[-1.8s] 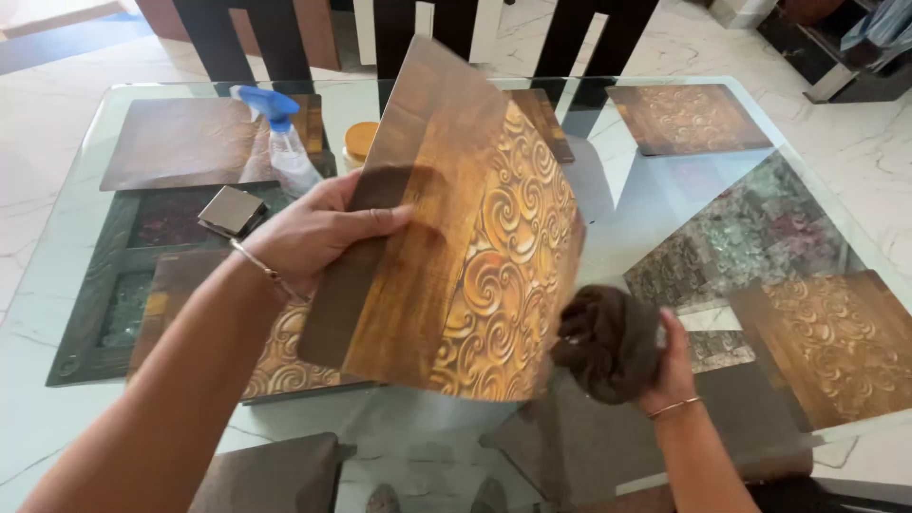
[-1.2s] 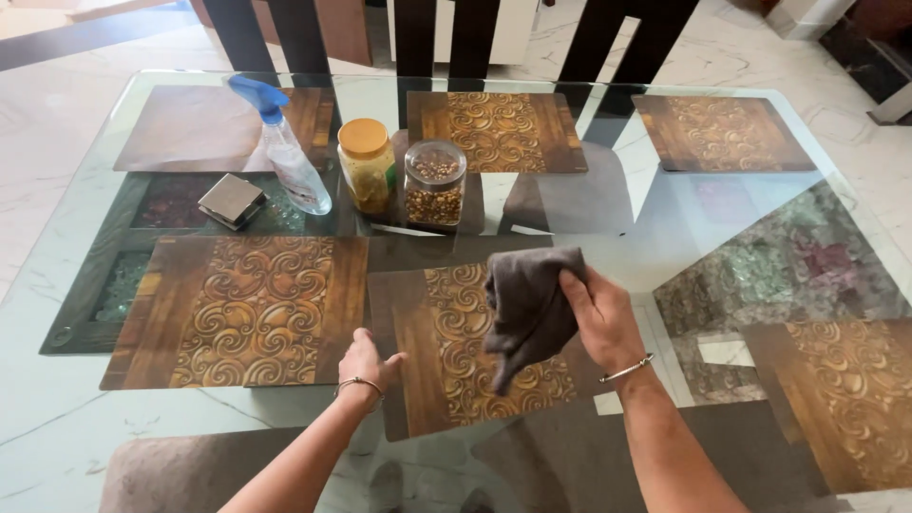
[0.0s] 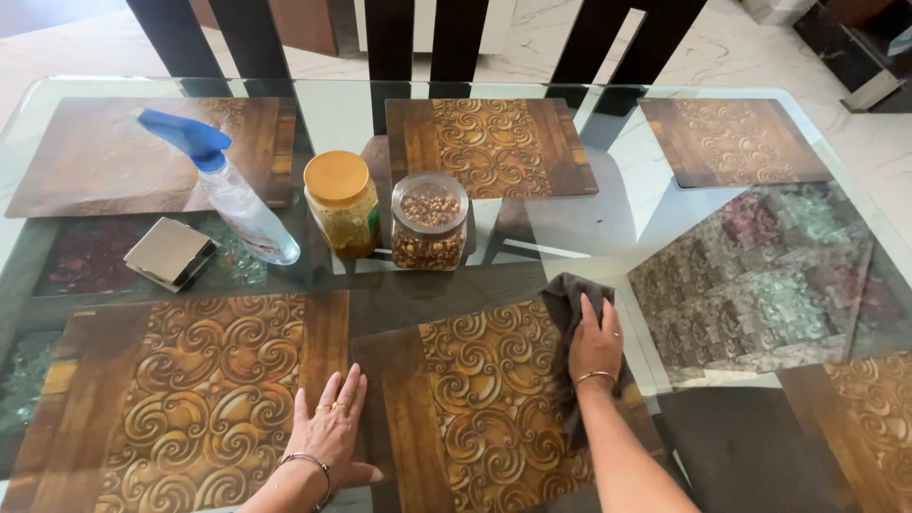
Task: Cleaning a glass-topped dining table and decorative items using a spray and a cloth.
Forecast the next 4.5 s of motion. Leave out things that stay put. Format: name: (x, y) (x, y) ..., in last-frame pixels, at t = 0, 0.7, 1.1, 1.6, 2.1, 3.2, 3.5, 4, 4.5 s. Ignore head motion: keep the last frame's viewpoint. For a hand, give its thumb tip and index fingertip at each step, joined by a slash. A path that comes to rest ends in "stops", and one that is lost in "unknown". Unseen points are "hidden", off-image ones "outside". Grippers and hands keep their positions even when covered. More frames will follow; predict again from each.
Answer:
dark grey cleaning cloth: (573, 335) (547, 390) (511, 377) (390, 415) (387, 386) (395, 413) (394, 470) (610, 383) (405, 342)
left hand: (376, 485)/(360, 375) (369, 469)/(358, 363) (375, 470)/(359, 368) (366, 476)/(355, 374) (363, 487)/(351, 371) (367, 481)/(354, 367) (368, 474)/(356, 368) (370, 487)/(357, 373) (377, 480)/(363, 365)
right hand: (582, 322)/(584, 295) (563, 402)/(562, 360) (492, 392)/(503, 355) (378, 450)/(372, 410) (384, 412)/(385, 375) (391, 468)/(391, 424) outside/(392, 501) (598, 413)/(613, 382) (417, 369)/(414, 339)

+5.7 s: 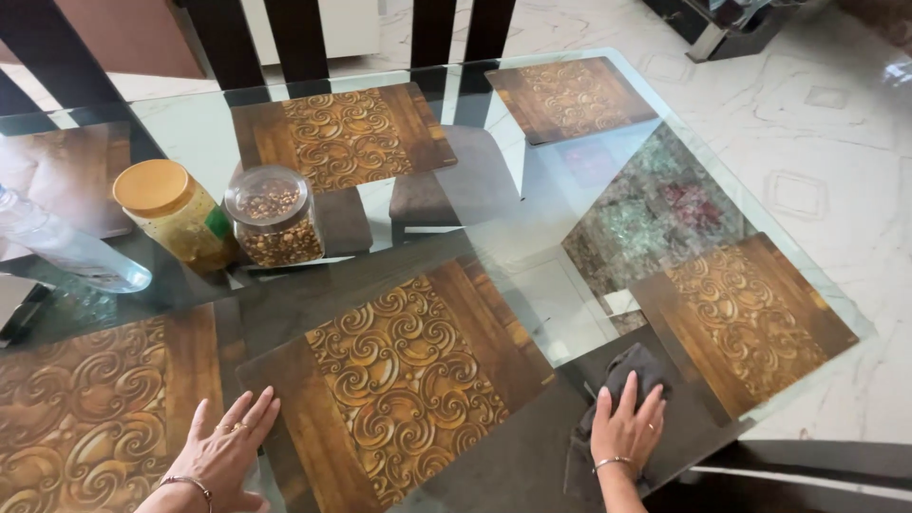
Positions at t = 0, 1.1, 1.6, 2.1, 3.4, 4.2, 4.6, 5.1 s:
dark grey cleaning cloth: (621, 396) hidden hidden (701, 429) outside outside (583, 491) outside
brown placemat with gold swirls: (402, 382) (233, 398) (429, 380) (506, 362) (492, 436) (479, 440) (411, 375) (411, 375)
left hand: outside/(271, 400) (154, 390)/(168, 347) (438, 308)/(446, 278) (549, 320)/(556, 281) (419, 376)/(414, 331) outside/(365, 461) outside/(279, 484) outside
right hand: (601, 392)/(633, 373) (399, 347)/(381, 323) outside (673, 430)/(696, 410) (664, 512)/(678, 496) (596, 498)/(610, 428) (580, 460)/(585, 448) (122, 485)/(131, 463)

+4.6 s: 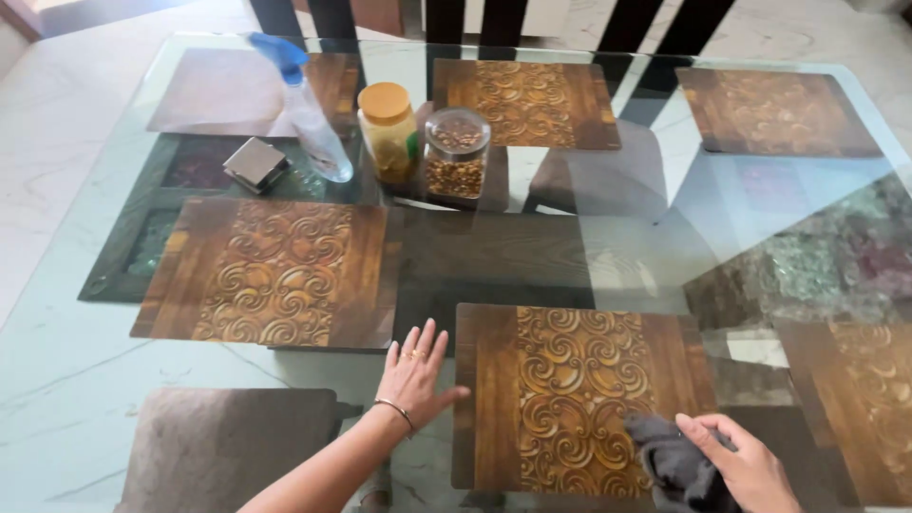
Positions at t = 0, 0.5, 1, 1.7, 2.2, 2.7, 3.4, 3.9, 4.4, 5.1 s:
dark grey cleaning cloth: (673, 459) (359, 279) (318, 280) (286, 360) (239, 339) (252, 321) (129, 259) (169, 228) (249, 248) (248, 237)
brown placemat with gold swirls: (275, 272) (275, 272) (307, 276) (280, 330) (247, 309) (272, 295) (194, 277) (246, 283) (262, 299) (262, 299)
left hand: (461, 394)/(437, 331) (233, 295)/(186, 272) (214, 332)/(179, 298) (121, 400)/(117, 374) (15, 393)/(29, 367) outside/(27, 330) (45, 253)/(75, 231) (188, 221)/(219, 196) (187, 232)/(243, 204) (206, 241)/(260, 214)
right hand: (681, 429)/(688, 429) (388, 261)/(389, 255) (319, 231)/(344, 207) (275, 378)/(249, 346) (238, 360)/(215, 330) (241, 341)/(230, 310) (138, 253)/(146, 229) (166, 223)/(187, 210) (245, 236)/(264, 223) (253, 230)/(268, 215)

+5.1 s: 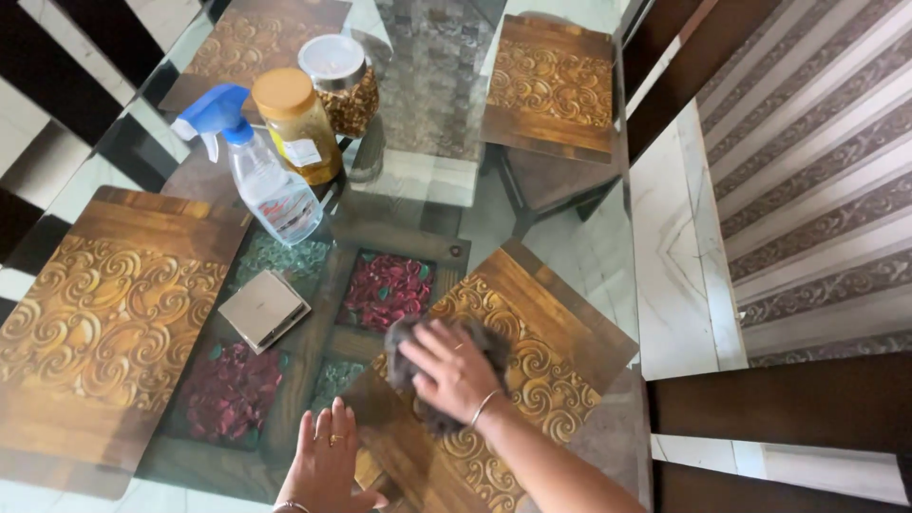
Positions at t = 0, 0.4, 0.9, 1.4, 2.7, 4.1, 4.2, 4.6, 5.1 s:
dark grey cleaning cloth: (442, 368) (462, 350) (509, 413) (595, 341) (441, 414) (499, 387) (501, 368) (527, 282) (570, 321)
brown placemat with gold swirls: (492, 385) (471, 377) (476, 373) (485, 366) stops
left hand: (381, 497)/(344, 411) (380, 493)/(349, 409) (404, 410)/(427, 351) (397, 380)/(461, 299) (448, 338)/(478, 291) (404, 374)/(462, 292) (401, 374)/(460, 294) (394, 376)/(452, 298) (388, 374)/(449, 291)
right hand: (425, 367)/(413, 336) (428, 339)/(443, 305) (487, 402)/(508, 369) (558, 316)/(585, 295) (417, 383)/(457, 359) (483, 366)/(512, 340) (478, 363)/(493, 327) (488, 270)/(509, 245) (540, 302)/(567, 281)

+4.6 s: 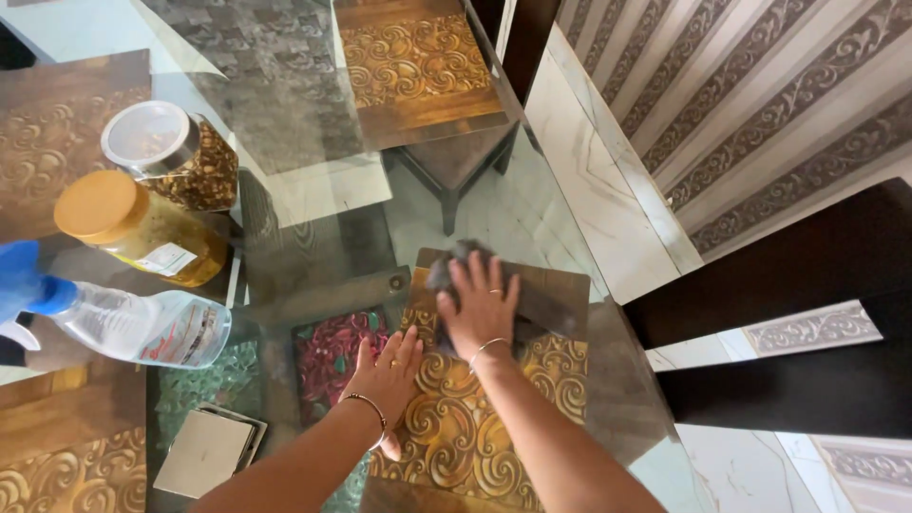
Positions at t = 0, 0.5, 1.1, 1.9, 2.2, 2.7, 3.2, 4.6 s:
dark grey cleaning cloth: (484, 296) (543, 319) outside (490, 304) (446, 428) (439, 441) (440, 498) (486, 498)
left hand: (387, 462)/(414, 347) (380, 465)/(408, 342) (385, 450)/(415, 334) (377, 460)/(409, 341) (378, 442)/(411, 334) (404, 334)/(418, 313) (400, 401)/(425, 298) (390, 415)/(421, 300)
right hand: (439, 301)/(450, 266) (506, 313)/(524, 279) outside/(441, 490) (452, 300)/(466, 262) (404, 433)/(415, 385) (398, 442)/(398, 389) outside/(382, 497) outside/(451, 477)

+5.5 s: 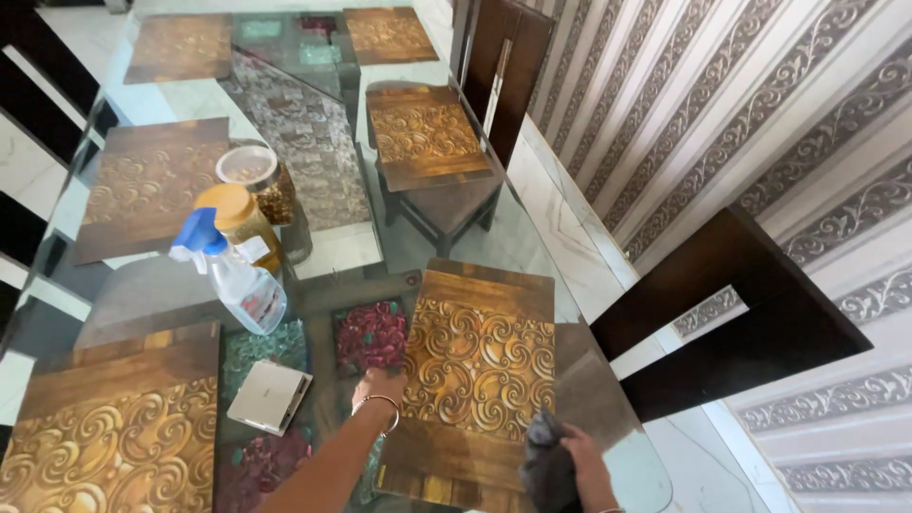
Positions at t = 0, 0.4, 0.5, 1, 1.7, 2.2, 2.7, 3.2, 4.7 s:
dark grey cleaning cloth: (547, 463) (524, 445) (523, 444) (528, 435) (547, 424) (598, 377) (528, 325) (357, 352) (451, 424)
brown placemat with gold swirls: (479, 370) (479, 370) (479, 370) (479, 370) (478, 370) (512, 325) (462, 360) stops
left hand: (405, 374)/(385, 374) (405, 369)/(363, 371) (409, 371)/(381, 375) (420, 388)/(394, 373) (452, 436)/(425, 387) (483, 403)/(495, 369) (395, 339)/(407, 339) (359, 420)/(334, 359) (365, 418)/(357, 336)
right hand: (573, 439)/(570, 424) (537, 449)/(538, 434) (535, 450)/(535, 435) (552, 417)/(535, 425) (562, 401)/(552, 409) (618, 333)/(586, 340) (563, 297)/(539, 302) (361, 336)/(365, 313) (424, 450)/(430, 406)

